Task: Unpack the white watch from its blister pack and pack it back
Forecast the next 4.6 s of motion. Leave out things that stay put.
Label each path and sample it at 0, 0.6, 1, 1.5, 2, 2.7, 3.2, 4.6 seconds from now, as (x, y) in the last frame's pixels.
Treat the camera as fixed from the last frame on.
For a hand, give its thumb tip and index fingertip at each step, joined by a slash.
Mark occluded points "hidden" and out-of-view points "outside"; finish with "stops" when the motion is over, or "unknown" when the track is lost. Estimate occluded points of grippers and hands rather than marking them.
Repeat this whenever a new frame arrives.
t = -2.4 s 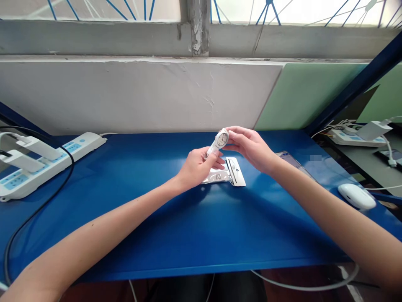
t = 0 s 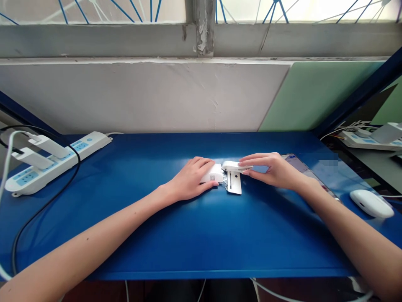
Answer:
white wristwatch: (239, 166) (237, 170) (233, 173) (233, 168) (232, 169) hidden hidden hidden
right hand: (245, 172)/(238, 168) (246, 175)/(237, 171) (237, 177)/(229, 172) (241, 173)/(237, 171) (239, 172)/(235, 166) (236, 176)/(229, 166) (232, 189)/(224, 177) (233, 181)/(223, 167)

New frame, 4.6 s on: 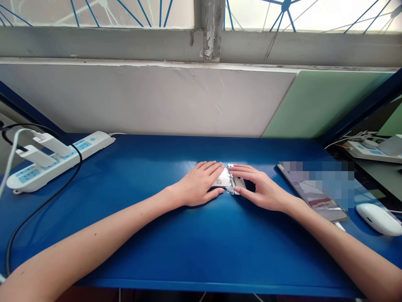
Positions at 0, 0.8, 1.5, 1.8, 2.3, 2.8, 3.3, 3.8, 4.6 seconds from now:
clear plastic watch pack with white card backing: (226, 178) (227, 179) (227, 179) (227, 179) (225, 179) (226, 180) (230, 176) (235, 178) (234, 187)
left hand: (224, 191)/(226, 170) (224, 191)/(226, 170) (224, 191)/(225, 171) (224, 192)/(226, 170) (223, 194)/(228, 171) (224, 189)/(228, 171) (224, 185)/(229, 167) (223, 189)/(232, 175) (221, 177)/(217, 182)
right hand: (235, 189)/(226, 173) (237, 182)/(230, 187) (232, 190)/(227, 176) (228, 198)/(226, 174) (223, 208)/(224, 174) (226, 196)/(221, 174) (249, 171)/(236, 158) (253, 173)/(249, 175) (245, 167)/(243, 169)

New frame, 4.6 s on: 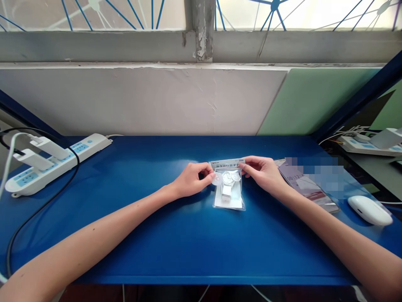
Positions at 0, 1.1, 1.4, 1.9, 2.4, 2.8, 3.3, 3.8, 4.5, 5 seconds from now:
clear plastic watch pack with white card backing: (228, 184) (227, 182) (227, 180) (226, 180) (226, 181) (226, 180) (226, 179) (226, 179) (226, 180) (223, 174)
left hand: (215, 175)/(212, 180) (220, 200)/(220, 167) (221, 202)/(219, 166) (221, 202)/(219, 165) (221, 203)/(219, 166) (221, 202)/(220, 166) (221, 201)/(220, 165) (221, 201)/(219, 165) (218, 197)/(219, 164) (209, 171)/(213, 165)
right hand: (238, 164)/(237, 166) (230, 198)/(228, 165) (239, 205)/(233, 161) (241, 204)/(234, 161) (241, 204)/(233, 162) (240, 204)/(232, 162) (238, 202)/(231, 161) (239, 203)/(232, 161) (238, 202)/(233, 163) (237, 182)/(251, 187)

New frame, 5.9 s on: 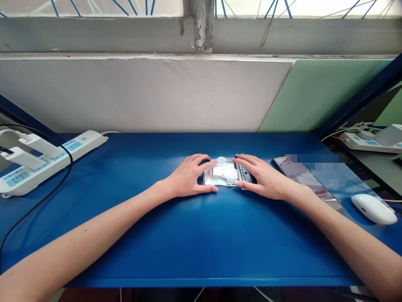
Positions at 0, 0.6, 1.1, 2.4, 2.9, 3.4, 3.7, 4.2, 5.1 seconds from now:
left hand: (217, 191)/(217, 164) (217, 188)/(213, 160) (217, 190)/(215, 162) (215, 185)/(219, 166) (215, 185)/(218, 166) (211, 177)/(217, 172) (207, 175)/(211, 172) (216, 180)/(220, 163) (217, 183)/(220, 166)
right hand: (236, 185)/(232, 161) (237, 186)/(233, 160) (237, 188)/(231, 160) (237, 187)/(232, 160) (236, 187)/(233, 161) (243, 181)/(235, 175) (243, 177)/(244, 184) (240, 171)/(239, 170) (237, 189)/(229, 168)

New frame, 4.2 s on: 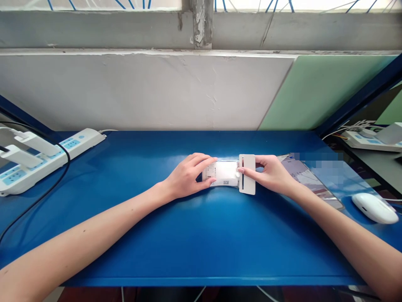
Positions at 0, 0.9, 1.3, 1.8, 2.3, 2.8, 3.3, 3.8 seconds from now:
left hand: (215, 178)/(219, 161) (216, 182)/(219, 164) (213, 180)/(218, 162) (213, 178)/(217, 160) (216, 181)/(218, 161) (216, 183)/(218, 162) (217, 185)/(222, 162) (217, 185)/(226, 166)
right hand: (239, 170)/(238, 168) (235, 188)/(228, 167) (236, 191)/(229, 162) (235, 189)/(230, 161) (236, 183)/(231, 166) (241, 177)/(232, 167) (237, 175)/(230, 168) (242, 175)/(227, 167)

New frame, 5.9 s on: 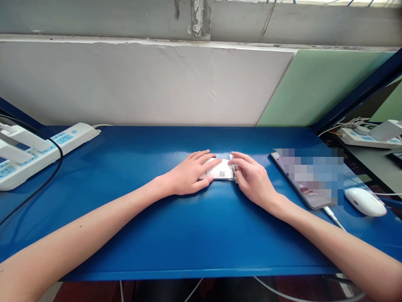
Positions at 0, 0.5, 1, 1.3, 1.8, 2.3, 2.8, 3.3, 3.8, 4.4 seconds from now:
left hand: (212, 178)/(221, 163) (216, 181)/(215, 154) (217, 177)/(215, 158) (217, 176)/(216, 159) (217, 179)/(218, 158) (217, 180)/(217, 158) (218, 180)/(217, 159) (218, 177)/(217, 160) (217, 179)/(217, 158) (216, 178)/(215, 158)
right hand: (239, 169)/(229, 164) (235, 167)/(232, 169) (231, 173)/(227, 165) (230, 173)/(227, 166) (230, 175)/(228, 171) (231, 174)/(230, 172) (232, 174)/(231, 171) (230, 175)/(226, 171) (231, 173)/(228, 171) (233, 172)/(232, 167)

